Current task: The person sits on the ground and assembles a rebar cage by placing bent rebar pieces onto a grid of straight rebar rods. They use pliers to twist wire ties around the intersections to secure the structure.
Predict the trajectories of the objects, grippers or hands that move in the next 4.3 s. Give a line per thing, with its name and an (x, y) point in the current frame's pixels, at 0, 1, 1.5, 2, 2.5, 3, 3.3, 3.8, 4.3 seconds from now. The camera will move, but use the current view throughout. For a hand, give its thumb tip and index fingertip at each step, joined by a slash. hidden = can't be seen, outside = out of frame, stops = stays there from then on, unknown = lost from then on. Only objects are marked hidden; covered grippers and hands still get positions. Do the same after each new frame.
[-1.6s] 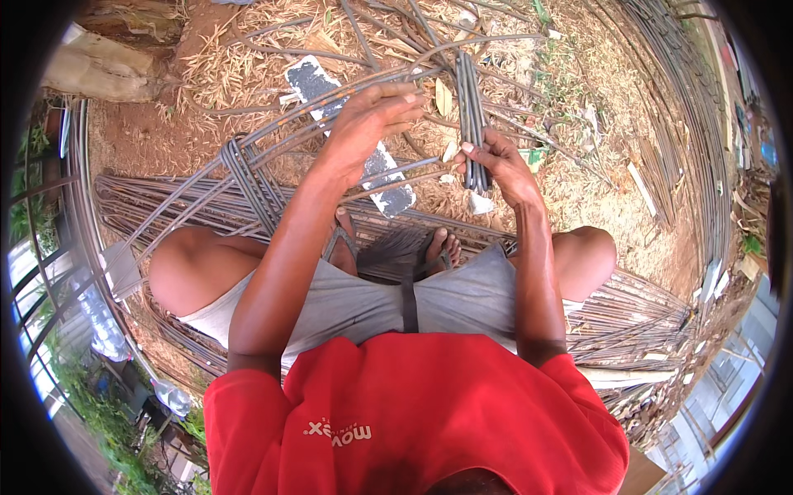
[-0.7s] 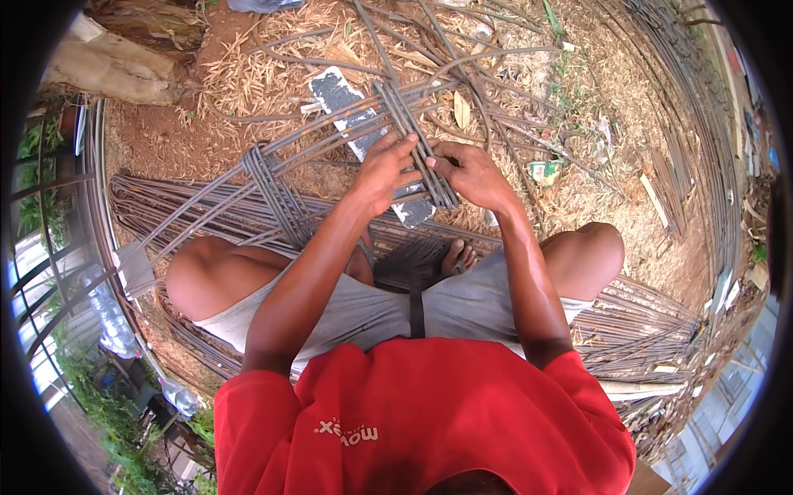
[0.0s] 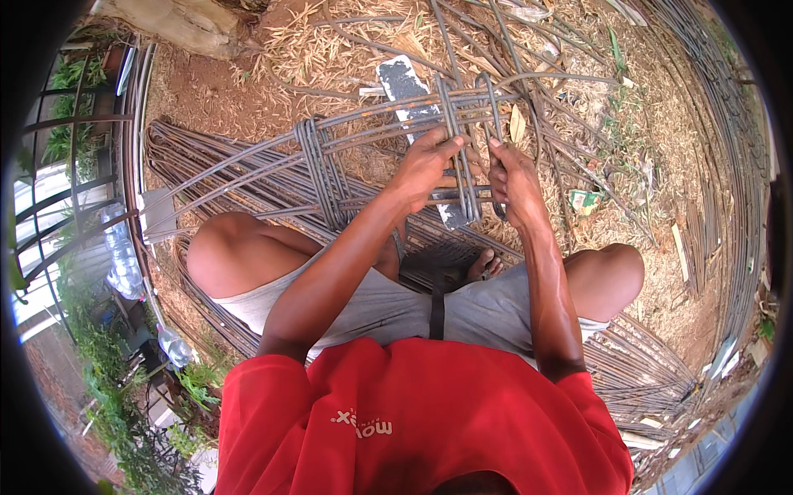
bunch of bent rebar stirrups: (460, 151) (365, 170) (369, 166) (366, 164) (361, 152) stops
bunch of bent rebar stirrups: hidden hidden hidden hidden (560, 313) (558, 304) (571, 323) (758, 327) (539, 136)
left hand: (463, 136)/(467, 140) (367, 159)/(370, 164) (371, 173)/(363, 181) (372, 176)/(352, 182) (330, 113)/(316, 126) (331, 53)/(320, 56) (366, 66)/(360, 64) (503, 188)/(511, 175) (496, 186)/(485, 167)
right hand: (493, 140)/(496, 161) (485, 143)/(485, 157) (470, 150)/(467, 163) (496, 146)/(499, 143) (626, 272)/(621, 270) (542, 310)/(553, 313) (570, 316)/(565, 314) (733, 248)/(715, 274) (568, 95)/(548, 102)

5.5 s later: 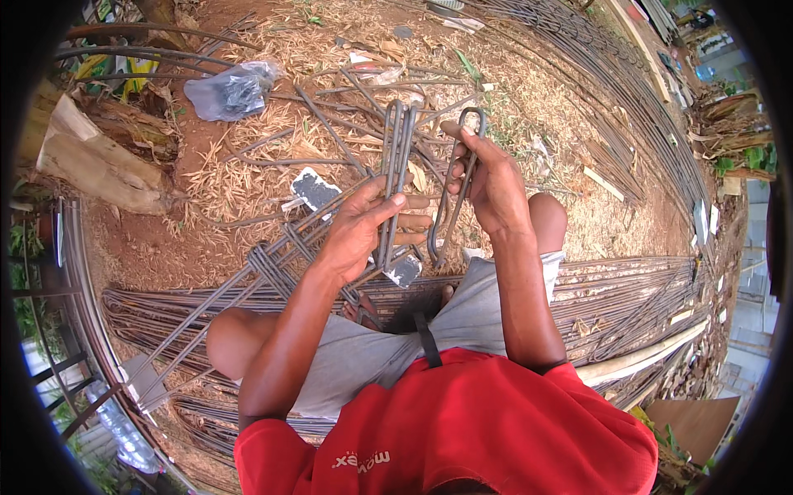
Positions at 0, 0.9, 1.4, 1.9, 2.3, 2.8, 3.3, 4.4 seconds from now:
bunch of bent rebar stirrups: (394, 183) (406, 203) (444, 194) (435, 194) (392, 217) (388, 219) (384, 225) (325, 264)
stack of rebar stirrups: (273, 275) (273, 275) (273, 275) (273, 275) (273, 275) (273, 275) (273, 275) (289, 290)
left hand: (404, 195)/(410, 179) (414, 211)/(415, 195) (431, 225)/(430, 215) (380, 229)/(376, 227) (395, 218)/(396, 213) (398, 213)/(395, 207) (392, 212)/(388, 211) (284, 280)/(251, 285)
right hand: (468, 132)/(446, 131) (402, 175)/(397, 185) (444, 175)/(436, 184) (425, 183)/(424, 191) (384, 201)/(391, 206) (396, 193)/(399, 198) (398, 185)/(398, 197) (393, 201)/(400, 210)

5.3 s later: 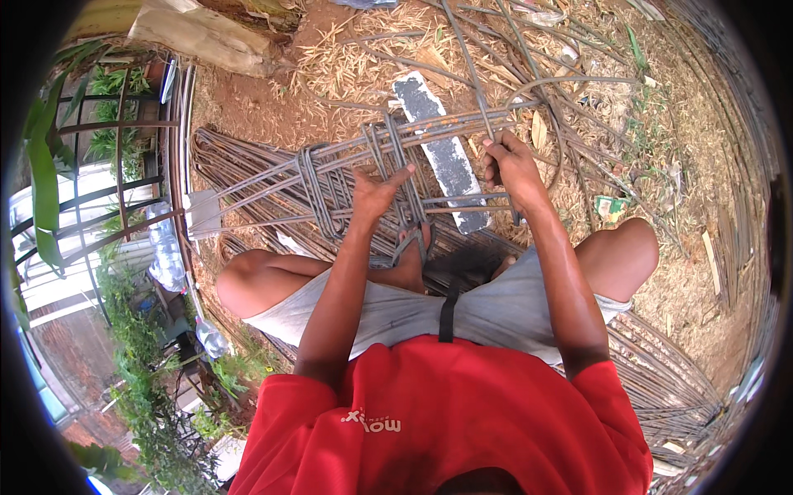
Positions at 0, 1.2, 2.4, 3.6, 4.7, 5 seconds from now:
bunch of bent rebar stirrups: (404, 176) (343, 182) hidden hidden hidden hidden
single bent rebar stirrup: hidden hidden (558, 315) (560, 162) (499, 160) (502, 159)
left hand: (408, 170)/(375, 170) (463, 196)/(458, 187) (454, 151)/(450, 149) (467, 160)/(473, 163) (470, 155)/(478, 157) (473, 155)/(479, 154)
right hand: (485, 139)/(486, 151) (479, 143)/(478, 154) (566, 322)/(573, 328) (569, 139)/(564, 133) (495, 132)/(486, 147) (495, 130)/(488, 144)

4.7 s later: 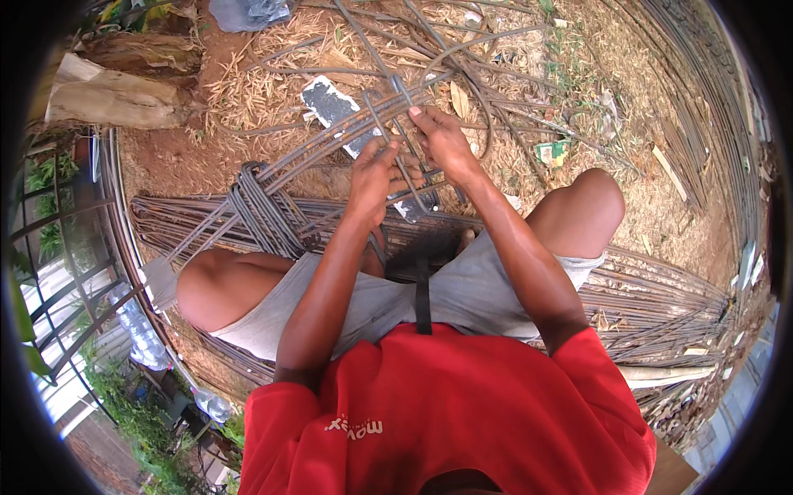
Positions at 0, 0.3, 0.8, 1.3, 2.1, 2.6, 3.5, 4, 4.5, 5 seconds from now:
single bent rebar stirrup: (425, 139) (427, 136) (427, 134) (413, 135) (384, 164) (394, 160) (396, 152) (377, 158) (304, 184) (296, 191)
single bent rebar stirrup: hidden hidden hidden hidden hidden hidden (450, 126) (421, 130) (413, 122) (397, 128)
left hand: (394, 142)/(403, 142) (397, 141)/(404, 138) (306, 188)/(312, 185) (367, 176)/(362, 169) (372, 145)/(371, 147) (391, 140)/(391, 150) (394, 138)/(403, 151) (375, 141)/(382, 155) (314, 182)/(308, 184) (302, 192)/(298, 188)
right hand: (414, 112)/(408, 130) (412, 109)/(409, 125) (410, 111)/(416, 129) (399, 126)/(394, 135) (626, 181)/(618, 177) (540, 278)/(544, 278) (442, 118)/(445, 135) (418, 125)/(421, 143) (409, 117)/(413, 137) (396, 130)/(401, 143)

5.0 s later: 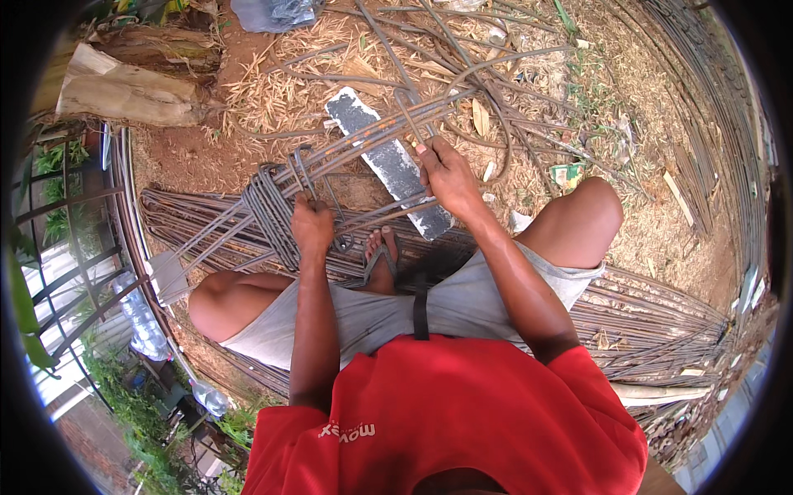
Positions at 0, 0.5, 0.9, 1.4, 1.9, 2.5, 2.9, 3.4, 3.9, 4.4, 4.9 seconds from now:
single bent rebar stirrup: (421, 146) (420, 151) (416, 148) (344, 180) (355, 184) stops
looped bundle of tie wire: (436, 260) (436, 260) (436, 260) (436, 260) (436, 260) (436, 260) (436, 260) (435, 267) (441, 270) (442, 266) (446, 274)
left hand: (320, 201)/(316, 197) (326, 192)/(324, 191) (317, 182)/(318, 194) (305, 190)/(307, 202) (321, 192)/(322, 195) (326, 202)/(312, 190) (262, 184)/(253, 165) (262, 185)/(251, 163) (265, 193)/(253, 167) (330, 190)/(310, 152) (376, 209)/(348, 163)
right hand: (420, 149)/(424, 162) (416, 152)/(420, 162) (414, 151)/(420, 163) (345, 188)/(357, 190) (382, 171)/(383, 156) (414, 150)/(414, 145) (453, 188)/(461, 197) (427, 279)/(412, 263) (424, 275)/(425, 263) (417, 276)/(416, 273) (439, 284)/(430, 279)

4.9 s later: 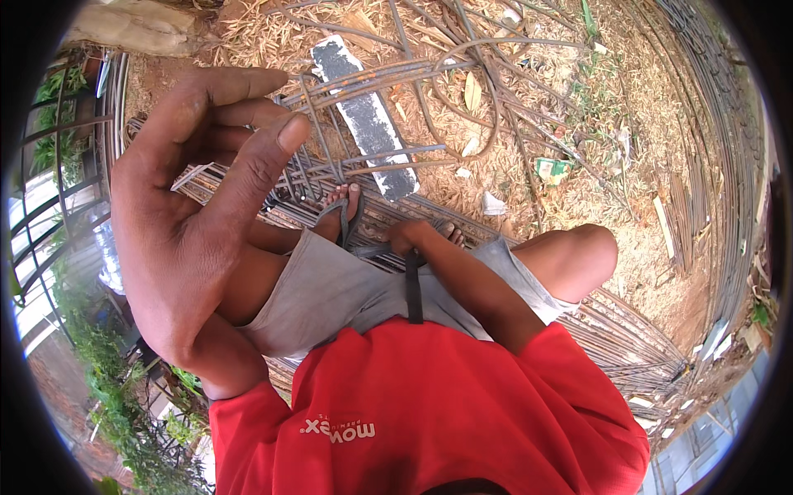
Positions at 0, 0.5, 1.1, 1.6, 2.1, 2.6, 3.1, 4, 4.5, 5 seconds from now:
looped bundle of tie wire: (406, 243) (421, 229) (498, 203) (423, 86) (402, 35) (397, 14) (399, 16) (431, 27) outside outside
thin tie wire strands: hidden hidden hidden hidden hidden hidden (192, 23) (153, 35) (91, 52) outside
left hand: (288, 136)/(275, 88) (255, 161)/(236, 109) (285, 139)/(272, 104) (175, 98)/(196, 96) (215, 45)/(168, 24) (224, 26)/(172, 6) (198, 21)/(184, 3) (91, 54)/(100, 29) (88, 43)/(92, 30) outside
right hand: (398, 252)/(391, 245) (438, 225)/(430, 224) (544, 188)/(532, 194) (585, 167)/(585, 154) (549, 121)/(542, 114) (543, 117)/(542, 109) (545, 116)/(543, 108) (569, 121)/(565, 111) (580, 121)/(575, 106) (542, 112)/(542, 103)

